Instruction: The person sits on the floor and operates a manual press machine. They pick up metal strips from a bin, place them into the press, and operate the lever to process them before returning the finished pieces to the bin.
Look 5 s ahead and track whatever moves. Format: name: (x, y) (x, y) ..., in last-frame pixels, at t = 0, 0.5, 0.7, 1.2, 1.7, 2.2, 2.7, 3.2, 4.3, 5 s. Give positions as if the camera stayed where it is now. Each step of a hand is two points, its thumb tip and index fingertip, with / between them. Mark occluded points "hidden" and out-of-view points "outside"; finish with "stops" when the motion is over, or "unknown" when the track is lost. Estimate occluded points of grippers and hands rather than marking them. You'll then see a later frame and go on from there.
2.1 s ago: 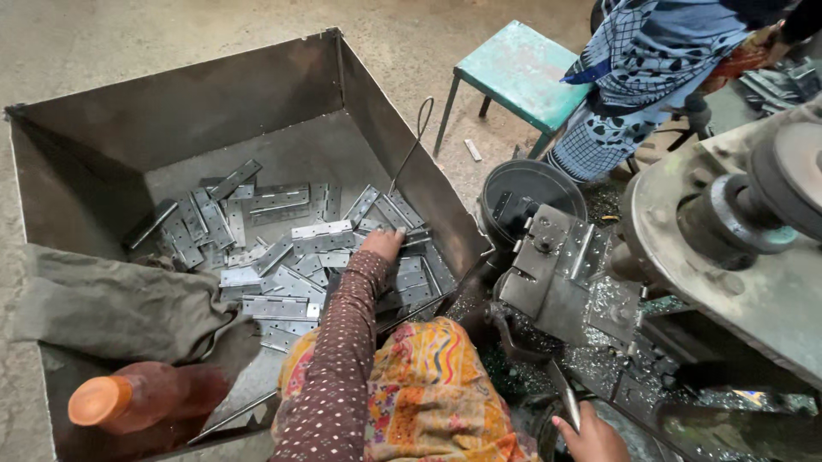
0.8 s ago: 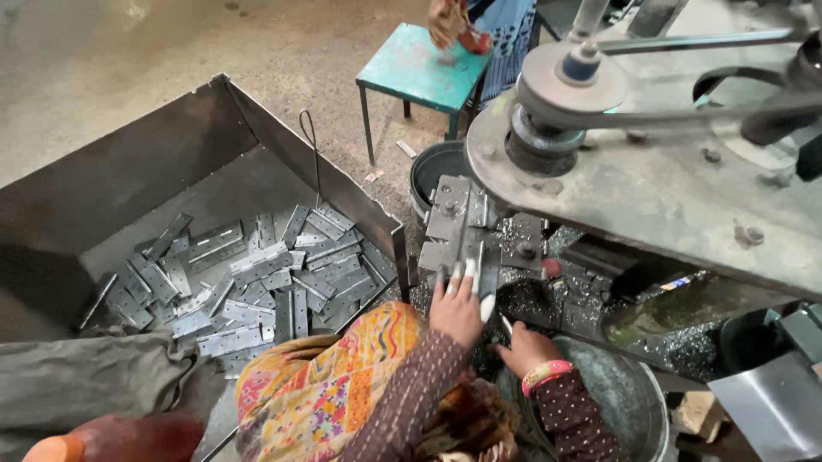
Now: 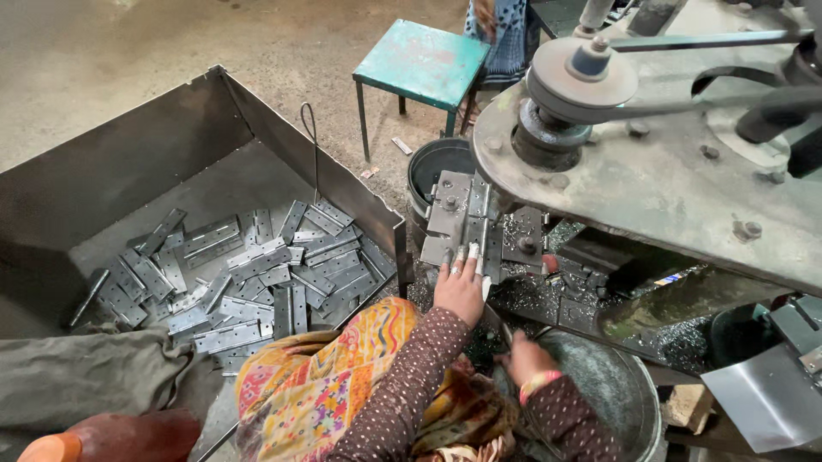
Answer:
steel hinge: (484, 249) (482, 241) (480, 225) (480, 224) (482, 210) (483, 215) (485, 208) (485, 204) (478, 213) (454, 249)
left hand: (477, 282)/(474, 270) (481, 271)/(476, 258) (480, 260)/(475, 250) (478, 267)/(476, 258) (484, 255)/(481, 245) (482, 262)/(480, 254) (482, 257)/(481, 253) (487, 251)/(484, 245) (471, 268)/(471, 249) (485, 252)/(484, 242)
right hand: (497, 357)/(516, 346) (498, 352)/(518, 342) (498, 357)/(518, 348) (496, 364)/(512, 362) (497, 355)/(518, 351) (497, 362)/(518, 353) (498, 360)/(515, 358) (502, 350)/(524, 344) (507, 328)/(528, 318) (519, 315)/(544, 304)

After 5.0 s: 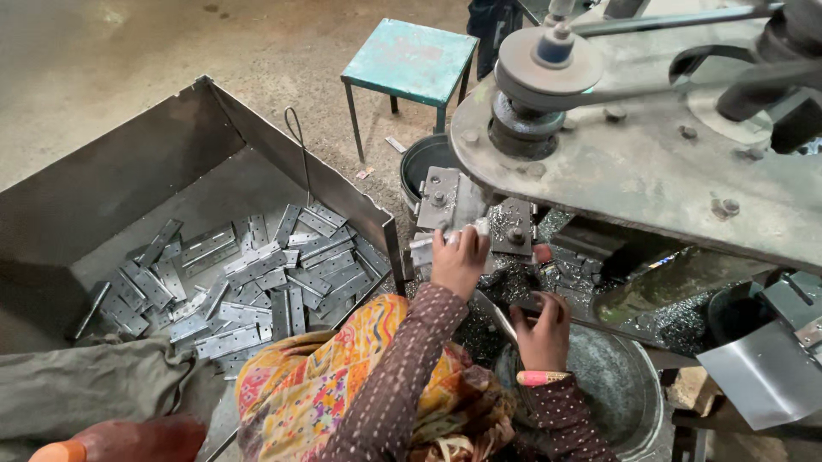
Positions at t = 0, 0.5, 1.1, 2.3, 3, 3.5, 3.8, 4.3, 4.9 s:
metal press lever: (501, 320) (500, 321) (500, 318) (495, 327) (496, 341) (512, 299) stops
steel hinge: (443, 244) (471, 244) (472, 225) (474, 204) (473, 201) (469, 190) stops
left hand: (478, 247)/(477, 237) (467, 273)/(462, 257) (467, 255)/(465, 244) (479, 246)/(473, 233) (467, 241)/(466, 235) (327, 335)/(339, 312) (331, 299)/(331, 279) (295, 277)/(285, 265) (250, 266)/(250, 253)
right hand: (513, 308)/(538, 295) (505, 319)/(524, 303) (493, 348)/(513, 336) (492, 349)/(511, 345) (492, 356)/(510, 353) (404, 412)/(398, 370) (392, 420)/(392, 385) (399, 403)/(402, 377) (409, 378)/(414, 362)

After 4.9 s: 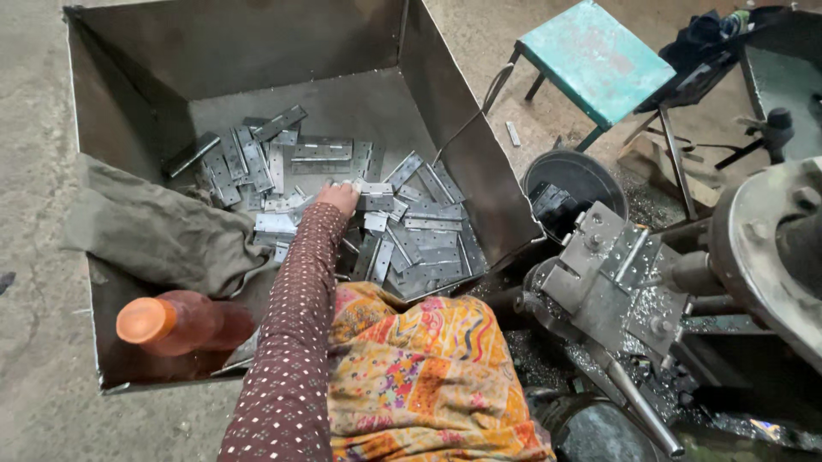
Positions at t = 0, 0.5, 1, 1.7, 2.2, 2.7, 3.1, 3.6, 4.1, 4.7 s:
metal press lever: (643, 411) (643, 411) (643, 411) (605, 377) (561, 414) (565, 399) (575, 389) (576, 392) (577, 393) (600, 417)
steel hinge: (366, 196) (375, 190) (434, 251) (632, 346) (635, 317) (625, 291) (633, 296) (641, 286) (641, 273) (635, 290)
left hand: (348, 209)/(352, 195) (367, 206)/(367, 203) (404, 253)/(400, 233) (591, 367)/(575, 340) (587, 336)/(583, 323) (588, 313)/(585, 293) (589, 324)/(587, 304) (594, 317)/(597, 298) (595, 314)/(591, 300) (589, 327)/(583, 313)
right hand: (474, 414)/(483, 399) (474, 414)/(481, 402) (489, 447)/(495, 432) (598, 402)/(618, 401) (556, 432)/(573, 433) (556, 416)/(572, 419) (565, 419)/(582, 419) (560, 414)/(581, 414) (561, 412)/(583, 417) (611, 406)/(646, 404)

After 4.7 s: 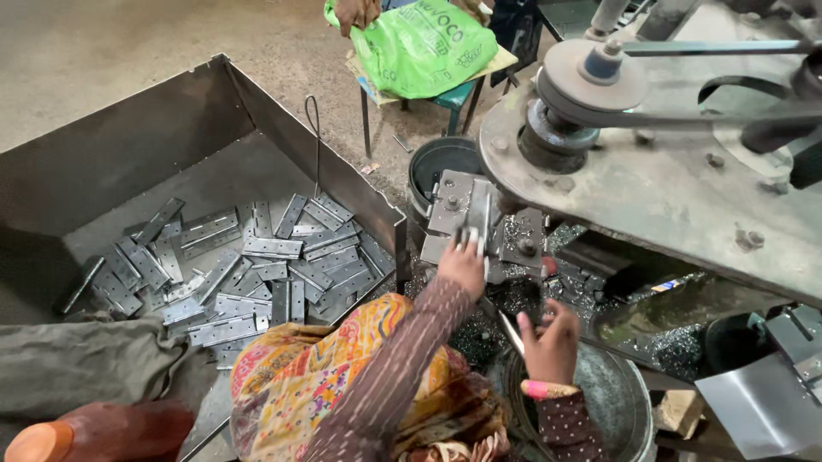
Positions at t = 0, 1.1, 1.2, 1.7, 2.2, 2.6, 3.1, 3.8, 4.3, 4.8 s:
metal press lever: (510, 334) (513, 333) (511, 332) (498, 347) (502, 342) (506, 325) (498, 333) (496, 346) (500, 336) (498, 338)
steel hinge: (482, 218) (472, 239) (481, 251) (481, 236) (484, 223) (485, 227) (483, 225) (484, 207) (486, 201) (483, 196)
left hand: (481, 265)/(475, 256) (458, 268)/(452, 243) (475, 281)/(467, 265) (471, 271)/(469, 257) (482, 253)/(476, 249) (478, 261)/(473, 251) (482, 254)/(477, 241) (481, 250)/(482, 239) (484, 239)/(480, 223) (481, 234)/(478, 223)
right hand: (515, 321)/(543, 307) (527, 312)/(535, 311) (521, 312)/(530, 312) (492, 368)/(509, 357) (497, 359)/(516, 353) (497, 349)/(519, 340) (493, 357)/(514, 351) (490, 362)/(505, 357) (495, 358)/(514, 355) (498, 356)/(514, 355)

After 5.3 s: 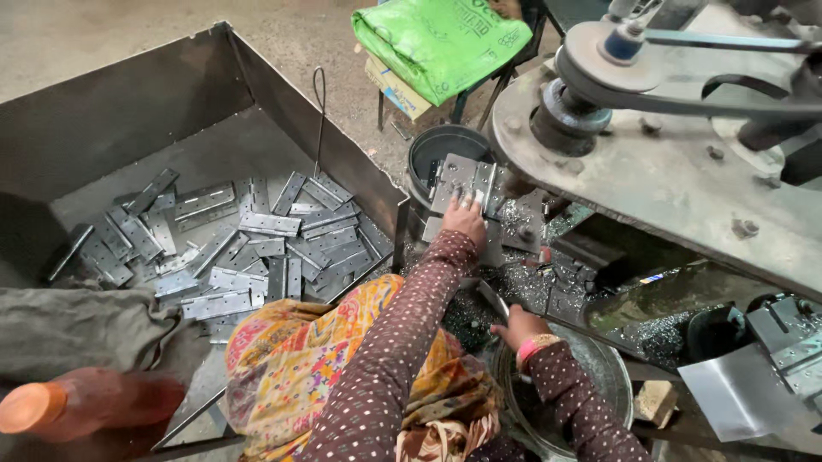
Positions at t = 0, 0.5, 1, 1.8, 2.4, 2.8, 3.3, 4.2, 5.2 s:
metal press lever: (498, 303) (497, 314) (492, 324) (488, 325) (505, 306) (503, 306) (496, 311) stops
steel hinge: (487, 189) (485, 169) (488, 181) (481, 177) (488, 182) (488, 182) (488, 182) (488, 182) hidden
steel hinge: (285, 278) (285, 278) (285, 278) (285, 278) (272, 254) (290, 260) (431, 206) (489, 231) (489, 210)
left hand: (479, 230)/(474, 220) (479, 223)/(475, 217) (480, 226)/(476, 217) (476, 224)/(473, 216) (303, 271)/(281, 256) (311, 270)/(303, 261) (416, 215)/(407, 195) (487, 250)/(477, 236) (484, 237)/(475, 231)
right hand: (494, 328)/(515, 320) (492, 335)/(510, 332) (488, 337)/(505, 337) (485, 344)/(503, 335) (499, 324)/(521, 318) (497, 324)/(518, 318) (488, 331)/(511, 326) (490, 335)/(513, 324) (492, 335)/(509, 330)

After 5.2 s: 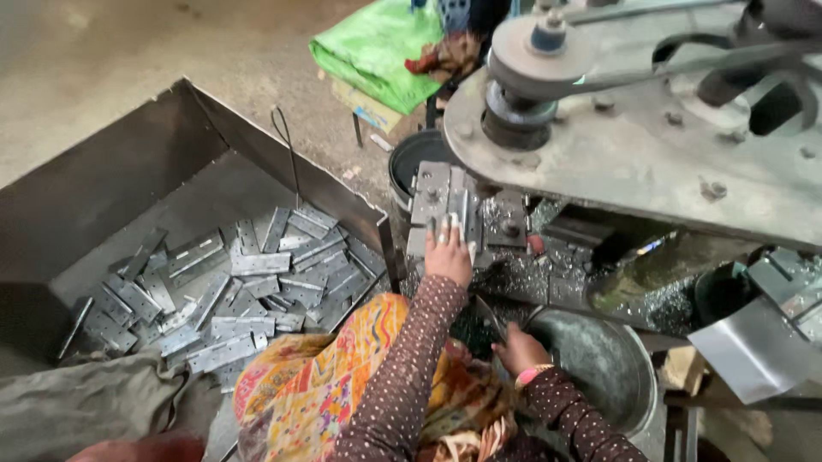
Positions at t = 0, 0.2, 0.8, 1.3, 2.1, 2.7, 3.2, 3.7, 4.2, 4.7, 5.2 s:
metal press lever: (495, 321) (495, 310) (492, 314) (493, 315) (507, 318) (504, 321) (497, 316) (500, 315) (496, 313) (496, 323) (507, 333)
steel hinge: (464, 221) (463, 218) (463, 202) (463, 200) (476, 256) (443, 234) (464, 236) (465, 228) (462, 204) (466, 204) (464, 184)
left hand: (468, 245)/(459, 241) (464, 249)/(457, 244) (468, 246)/(463, 240) (465, 234)/(461, 223) (463, 281)/(464, 262) (449, 250)/(441, 233) (465, 264)/(458, 252) (463, 260)/(458, 245) (468, 247)/(464, 234) (466, 248)/(462, 240) (453, 243)/(451, 229)
right hand: (494, 341)/(511, 334) (496, 338)/(509, 329) (491, 339)/(508, 331) (492, 343)/(511, 335) (514, 298)/(536, 284) (510, 306)/(531, 291) (497, 320)/(515, 304) (492, 343)/(513, 331) (492, 343)/(512, 331) (493, 346)/(512, 334) (499, 348)/(513, 340)

